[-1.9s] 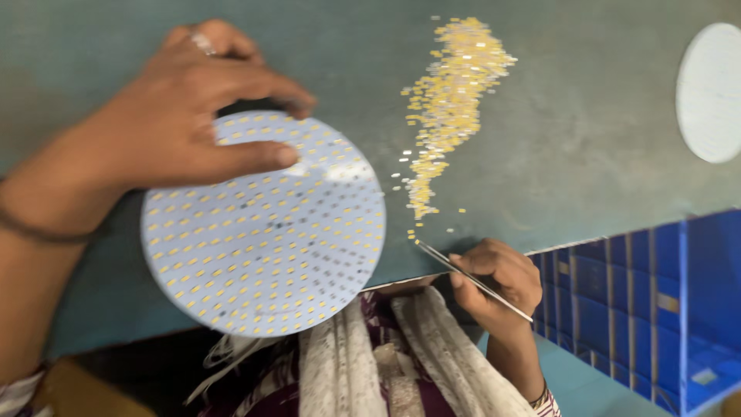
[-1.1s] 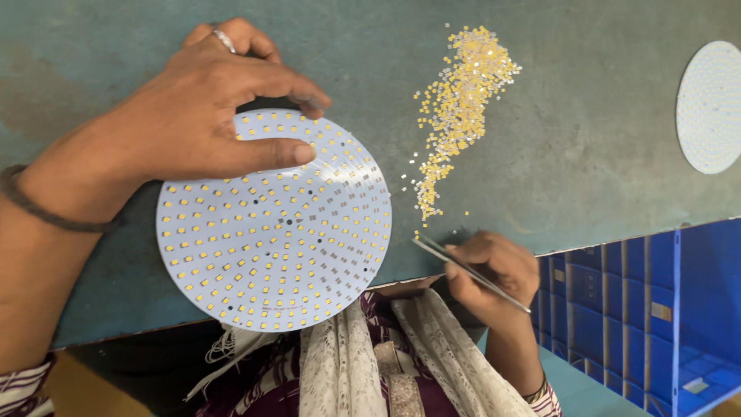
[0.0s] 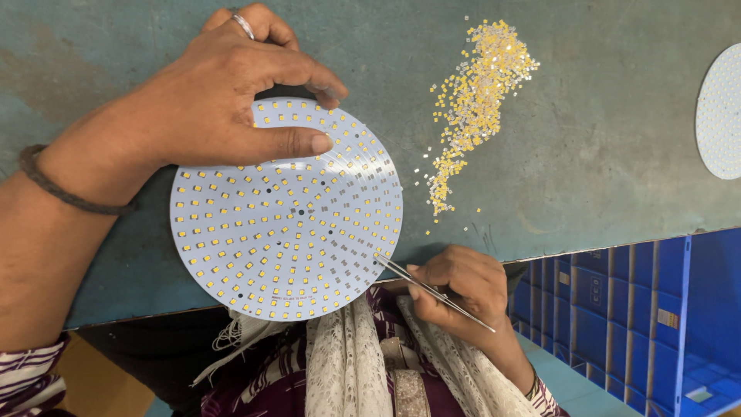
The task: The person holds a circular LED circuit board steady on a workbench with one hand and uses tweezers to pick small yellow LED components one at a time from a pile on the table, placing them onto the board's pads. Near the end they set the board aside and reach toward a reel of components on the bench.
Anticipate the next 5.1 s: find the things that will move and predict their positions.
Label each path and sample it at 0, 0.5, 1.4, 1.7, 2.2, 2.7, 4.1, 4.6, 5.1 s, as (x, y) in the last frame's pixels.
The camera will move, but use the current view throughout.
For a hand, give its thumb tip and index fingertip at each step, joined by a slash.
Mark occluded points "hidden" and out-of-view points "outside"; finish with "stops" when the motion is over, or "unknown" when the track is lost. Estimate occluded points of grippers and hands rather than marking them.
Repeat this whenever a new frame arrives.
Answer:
metal tweezers: (435, 293) (476, 281) (441, 307) (454, 307) (477, 271) (456, 286) (470, 274) (469, 274) (433, 278)
right hand: (409, 286)/(425, 280) (455, 264)/(469, 260) (414, 293)/(433, 290) (425, 293)/(442, 291) (454, 257)/(473, 255) (428, 272)/(448, 273) (447, 258)/(462, 253) (444, 260)/(461, 253) (410, 268)/(428, 267)

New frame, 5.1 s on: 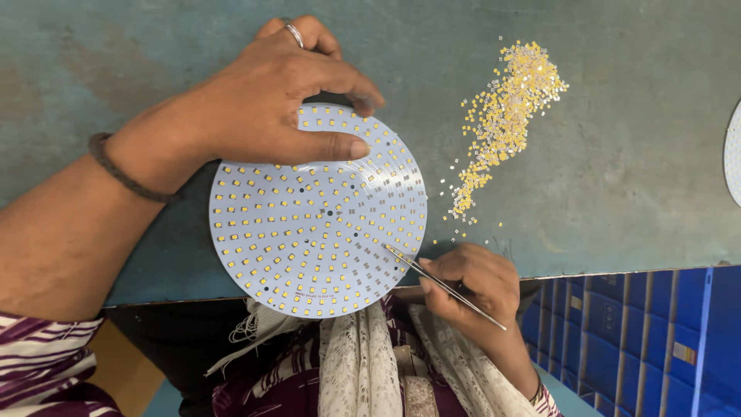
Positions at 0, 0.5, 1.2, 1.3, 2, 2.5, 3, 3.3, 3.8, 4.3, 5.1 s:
metal tweezers: (445, 287) (458, 283) (450, 286) (446, 284) (487, 267) (481, 265) (480, 266) (453, 295) (424, 300) (471, 292) (477, 283)
left hand: (355, 162)/(370, 112) (354, 160)/(368, 111) (353, 160)/(365, 111) (355, 159)/(368, 108) (343, 162)/(358, 111) (342, 164)/(357, 111) (344, 161)/(359, 111) (350, 158)/(363, 109) (349, 159)/(362, 110) (340, 160)/(355, 109) (349, 154)/(364, 104)
right hand: (423, 275)/(440, 275) (430, 274)/(447, 268) (422, 277)/(442, 273) (421, 275)/(438, 270) (464, 248)/(476, 246) (459, 251)/(474, 252) (457, 255)/(475, 255) (426, 277)/(443, 280) (398, 285)/(418, 285) (450, 276)/(467, 276) (456, 263)/(469, 266)

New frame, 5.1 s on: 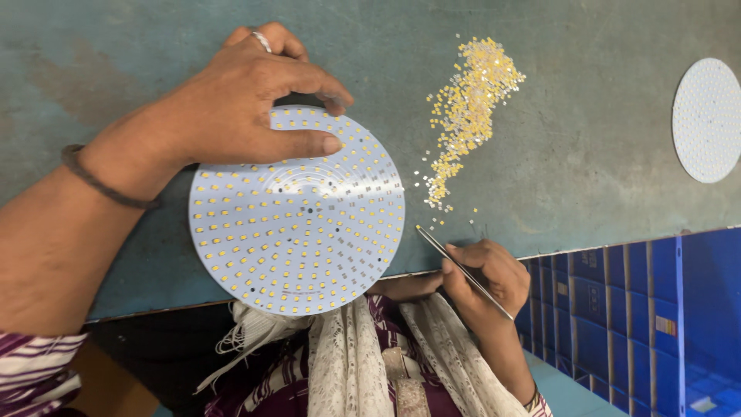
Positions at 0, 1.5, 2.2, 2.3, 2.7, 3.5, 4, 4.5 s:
metal tweezers: (465, 273) (468, 279) (477, 275) (471, 281) (404, 288) (491, 270) stops
round white LED circuit board: (298, 210) (283, 213) (295, 211) (296, 211) (303, 208) (279, 216) stops
left hand: (330, 157)/(340, 109) (309, 161)/(323, 113) (325, 158)/(336, 112) (326, 156)/(340, 108) (336, 155)/(344, 109) (303, 163)/(317, 115) stops
right hand: (443, 256)/(457, 257) (453, 260)/(468, 266) (460, 254)/(471, 258) (451, 258)/(465, 263) (377, 273)/(396, 271) (479, 252)/(489, 256) stops

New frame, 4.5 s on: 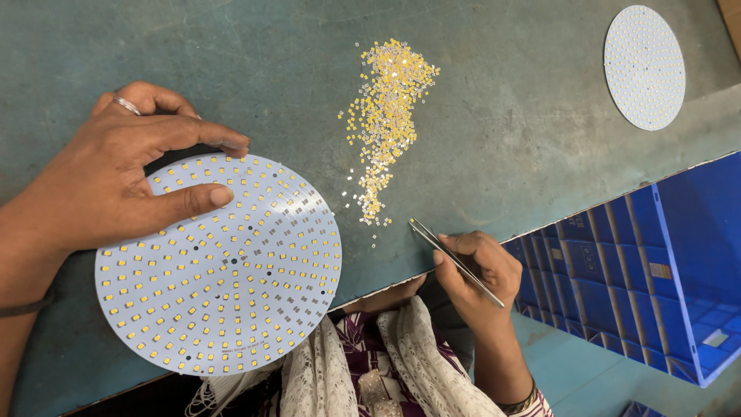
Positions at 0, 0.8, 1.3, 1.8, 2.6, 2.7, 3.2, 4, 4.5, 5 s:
metal tweezers: (457, 263) (357, 322) (384, 311) (438, 259) (437, 257) (438, 257) (439, 258) (349, 338) (423, 312) (481, 299)
left hand: (227, 206)/(236, 152) (265, 181)/(265, 134) (252, 188)/(255, 137) (233, 195)/(240, 144) (232, 198)/(238, 146) (233, 196)/(239, 145) (240, 191)/(247, 142) (258, 180)/(257, 135) (239, 166)/(246, 118) (204, 104)/(209, 57)
right hand: (438, 250)/(451, 249) (334, 307)/(347, 304) (353, 297)/(368, 291) (422, 246)/(431, 240) (416, 246)/(424, 240) (418, 244)/(427, 240) (419, 243)/(426, 238) (329, 322)/(332, 312) (404, 302)/(402, 295) (463, 286)/(478, 275)

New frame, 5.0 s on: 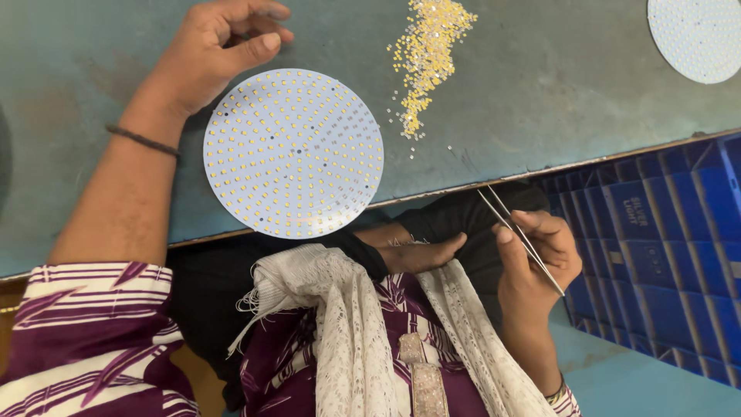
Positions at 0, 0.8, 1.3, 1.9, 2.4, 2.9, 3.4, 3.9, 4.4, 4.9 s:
metal tweezers: (522, 241) (481, 309) (562, 307) (445, 205) (486, 127) (423, 138) (454, 16) (386, 5) (384, 8) (388, 21)
pile of small yellow LED components: (427, 52) (427, 52) (427, 52) (427, 52) (427, 52) (427, 52) (418, 32) (442, 43) stops
left hand: (289, 40)/(295, 10) outside/(379, 393) (371, 388)/(412, 367) (182, 204)/(221, 160) (223, 29)/(246, 18) (161, 8)/(190, 18) outside/(204, 29) outside/(208, 20) (177, 13)/(209, 28) (184, 24)/(204, 32)
right hand: (504, 228)/(520, 218) (508, 312)/(475, 316) (534, 295)/(505, 291) (445, 228)/(428, 207) (470, 149)/(458, 126) (429, 149)/(411, 132) (448, 18)/(430, 7) outside (369, 11)/outside (373, 6)/outside

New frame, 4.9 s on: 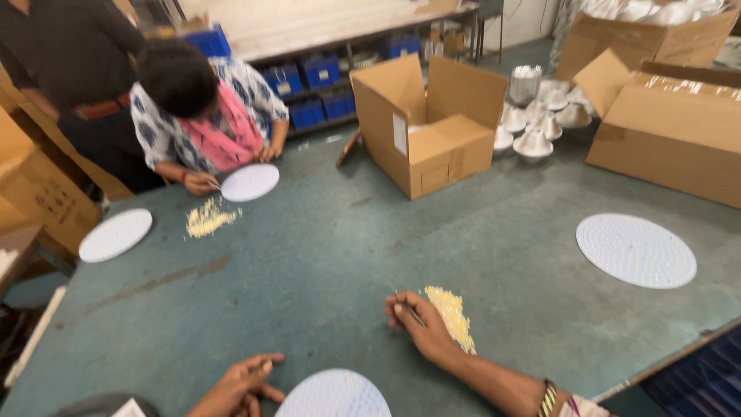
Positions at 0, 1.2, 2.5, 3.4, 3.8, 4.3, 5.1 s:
metal tweezers: (409, 309) (479, 295) (463, 364) outside outside outside outside
round white LED circuit board: (333, 400) (333, 400) outside (325, 389) (324, 377) (323, 377) (310, 395)
pile of small yellow LED components: (449, 315) (451, 308) (426, 337) stops
left hand: (280, 357)/(291, 352) outside outside (326, 357)/(324, 346) (326, 358)/(323, 344) (328, 361)/(323, 346) (335, 355)/(331, 340)
right hand: (396, 304)/(386, 302) (463, 286)/(453, 281) (459, 362)/(441, 340) outside outside outside outside

